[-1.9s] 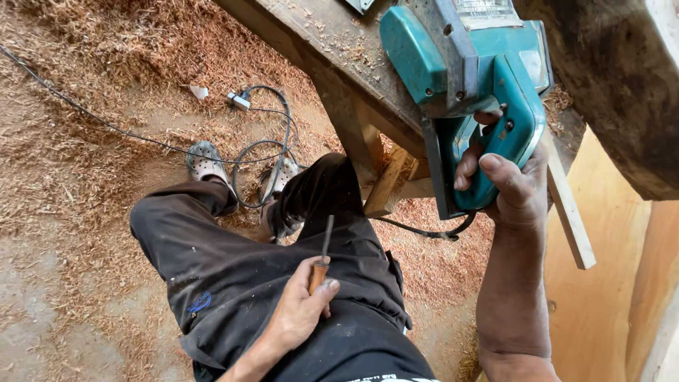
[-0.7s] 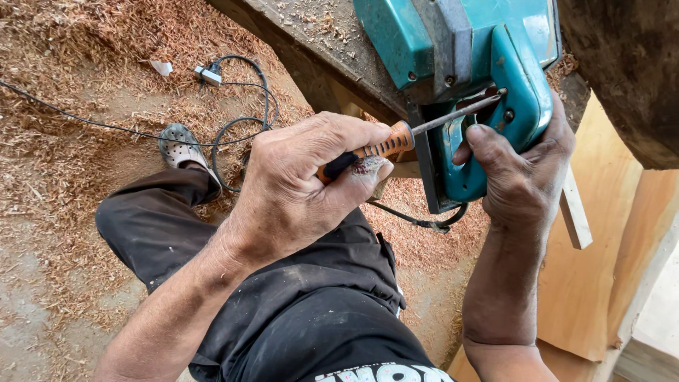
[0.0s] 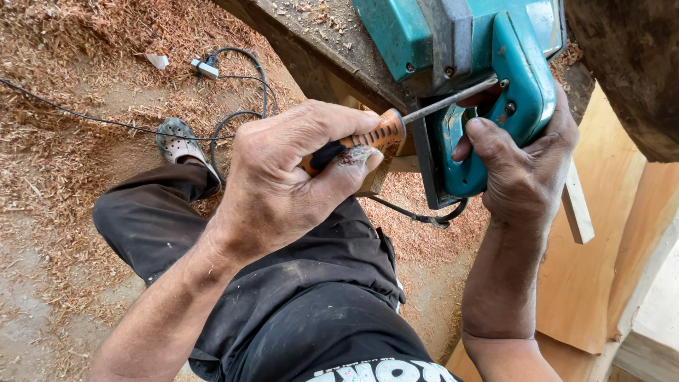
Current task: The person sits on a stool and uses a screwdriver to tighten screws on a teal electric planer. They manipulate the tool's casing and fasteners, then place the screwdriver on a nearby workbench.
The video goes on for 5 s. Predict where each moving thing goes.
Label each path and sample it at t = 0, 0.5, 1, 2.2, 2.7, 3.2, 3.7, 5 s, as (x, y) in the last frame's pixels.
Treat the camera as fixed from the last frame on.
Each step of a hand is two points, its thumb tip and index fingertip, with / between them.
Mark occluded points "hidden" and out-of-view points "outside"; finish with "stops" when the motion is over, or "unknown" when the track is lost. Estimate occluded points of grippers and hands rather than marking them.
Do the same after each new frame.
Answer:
orange and black screwdriver: (388, 127) (393, 124) (393, 117) (396, 106) (405, 94) (410, 86) (418, 76) (420, 76)
teal electric planer: (474, 62) (474, 63) (476, 63) (482, 21) (484, 35) (484, 35) (464, 31) (467, 43)
left hand: (371, 158)/(378, 122) (377, 131)/(385, 120) (372, 84)/(365, 130) (367, 105)/(342, 57) (362, 80)/(342, 31) (357, 68)/(353, 51) (371, 77)/(362, 59) (382, 89)/outside
right hand: (473, 122)/(505, 76) (473, 121)/(505, 75) (474, 120)/(505, 74) (452, 90)/(461, 72) (452, 286)/(444, 275) outside (469, 134)/(493, 112) (466, 131)/(497, 109)

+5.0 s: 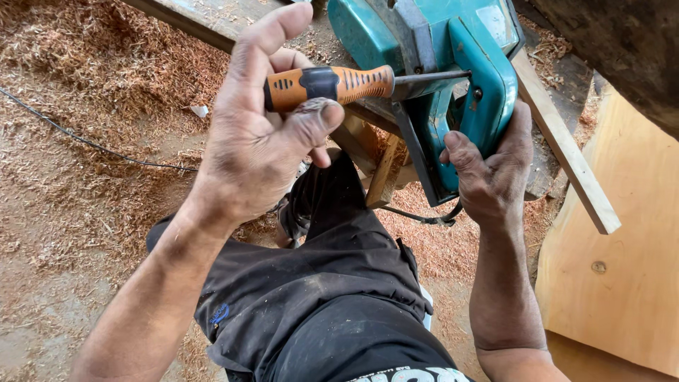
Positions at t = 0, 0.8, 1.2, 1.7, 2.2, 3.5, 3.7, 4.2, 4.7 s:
orange and black screwdriver: (367, 84) (371, 96) (377, 102) (378, 107) (380, 105) (367, 107) (370, 118) (374, 105) (368, 109)
left hand: (330, 97)/(310, 32) (343, 116)/(344, 88) (347, 130)/(361, 84) (376, 104)/(348, 78) (373, 115)/(334, 120) (382, 133)/(351, 106) (372, 124)/(359, 105) (370, 107)/(356, 112) (371, 118)/(355, 115)
right hand: (450, 130)/(480, 108) (450, 130)/(479, 113) (450, 129)/(480, 111) (444, 137)/(476, 118) (446, 136)/(476, 120) (446, 137)/(475, 124) stops

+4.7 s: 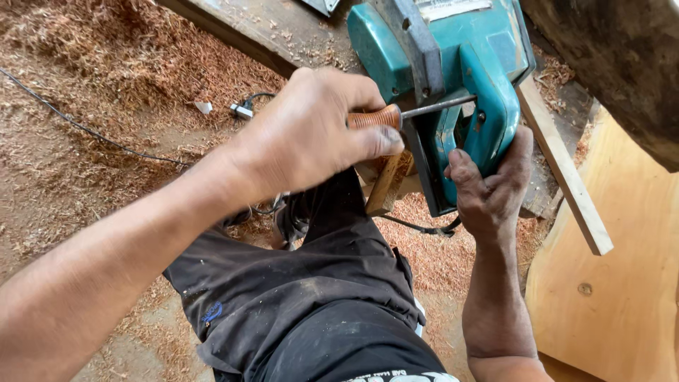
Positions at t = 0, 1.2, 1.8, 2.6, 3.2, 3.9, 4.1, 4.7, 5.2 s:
orange and black screwdriver: (384, 118) (395, 112) (369, 142) (488, 152) (330, 191) (367, 218) (419, 229) (418, 214) (430, 189)
teal electric planer: (448, 69) (451, 76) (455, 97) (471, 101) (464, 133) stops
small dark screw: hidden hidden hidden (526, 172) (526, 172) (498, 216) (490, 229) (473, 204) (459, 186)
left hand: (386, 126)/(370, 122) (389, 103)/(373, 91) (368, 154)/(355, 138) (493, 190)/(475, 153) (355, 218)/(352, 191) (398, 229)/(383, 224) (445, 241)/(438, 218) (443, 215)/(440, 200) (450, 190)/(443, 179)
right hand: (457, 150)/(484, 142) (456, 152)/(485, 138) (455, 153)/(486, 133) (438, 165)/(478, 121) (525, 187)/(534, 163) (549, 181)/(558, 178) (493, 230)/(506, 213) (503, 212)/(532, 191) (484, 157)/(492, 123)

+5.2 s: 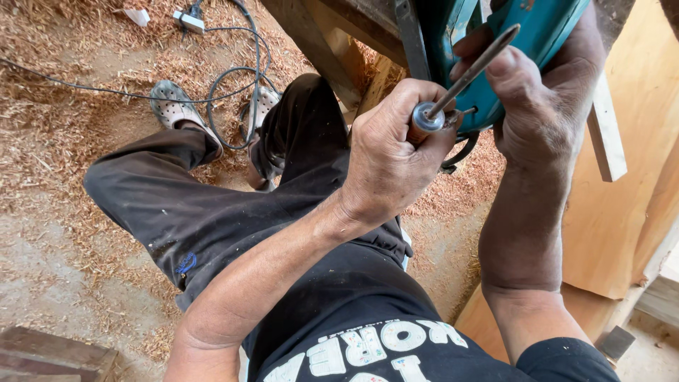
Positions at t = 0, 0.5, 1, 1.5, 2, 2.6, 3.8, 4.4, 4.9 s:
orange and black screwdriver: (428, 118) (428, 119) (420, 114) (373, 125) (347, 183) (370, 169) (371, 146) stops
teal electric planer: (488, 32) outside outside outside outside (495, 7) outside (497, 17) (493, 24)
left hand: (453, 118)/(446, 104) (456, 124)/(455, 107) (463, 117)/(448, 103) (422, 145)/(403, 107) (351, 222)/(330, 176) (361, 202)/(358, 163) (335, 148)/(341, 124) (326, 145)/(331, 145) (322, 143)/(334, 147)
right hand: (507, 70)/(519, 17) (492, 68)/outside (473, 67)/outside (503, 67)/(485, 3) (503, 79)/(488, 8) (505, 77)/(488, 3) (571, 57)/outside (566, 60)/(487, 2) (566, 54)/(489, 3)

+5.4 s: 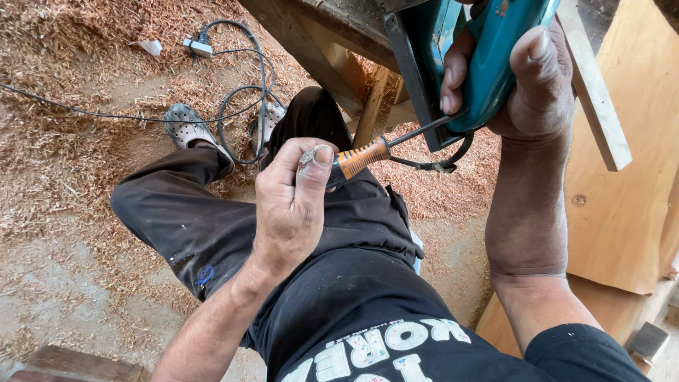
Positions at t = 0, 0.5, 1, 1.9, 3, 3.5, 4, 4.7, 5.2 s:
orange and black screwdriver: (371, 152) (318, 144) (299, 141) (371, 144) (365, 144) (375, 148) (376, 150) (381, 140) (383, 141)
teal electric planer: (470, 32) outside outside outside outside (473, 23) (463, 43) (459, 48) (457, 52)
left hand: (326, 150)/(334, 156) (301, 162)/(289, 127) (281, 164)/(262, 133) (339, 167)/(336, 132) (333, 148)/(322, 112) (345, 169)/(322, 113) (358, 171)/(352, 153) (363, 150)/(345, 124) (364, 138)/(346, 120)
right hand: (542, 51)/(473, 11) (469, 43)/outside (466, 32)/outside (508, 35)/outside (524, 47)/(463, 1) (536, 55)/(477, 6) (534, 53)/(476, 21) (519, 62)/(468, 15) (519, 60)/(473, 24)

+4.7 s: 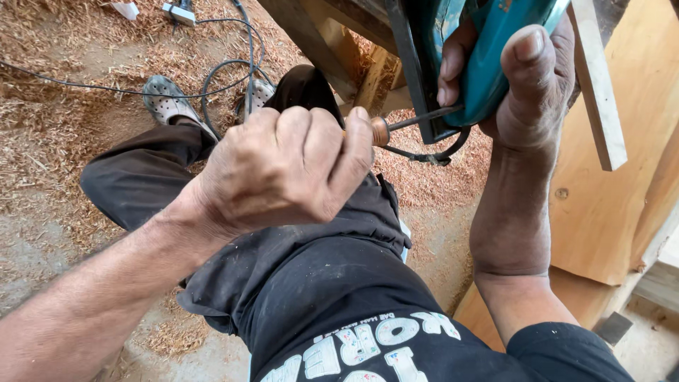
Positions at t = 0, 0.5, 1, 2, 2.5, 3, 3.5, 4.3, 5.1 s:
orange and black screwdriver: (380, 131) (382, 132) (382, 132) (381, 131) (383, 138) (367, 147) (306, 168) (343, 161) (352, 196)
teal electric planer: (472, 34) (470, 38) (470, 36) (468, 14) outside outside (477, 4) stops
small dark screw: (537, 71) (537, 71) (537, 71) (537, 71) (537, 71) (537, 71) (537, 71) (562, 107) (486, 131)
left hand: (360, 140)/(342, 111) (362, 128)/(343, 106) (360, 133)/(348, 113) (364, 144)/(388, 110) (365, 179)/(382, 131) (368, 176)/(378, 117) (312, 202)/(310, 144) (340, 198)/(344, 146) (338, 224)/(350, 186)
right hand: (535, 54)/outside (535, 51)/(485, 8) (535, 53)/(488, 8) (550, 46)/outside (485, 58)/(467, 1) (492, 41)/outside (567, 69)/(567, 54) (564, 101)/(577, 97) (494, 138)/(504, 121)

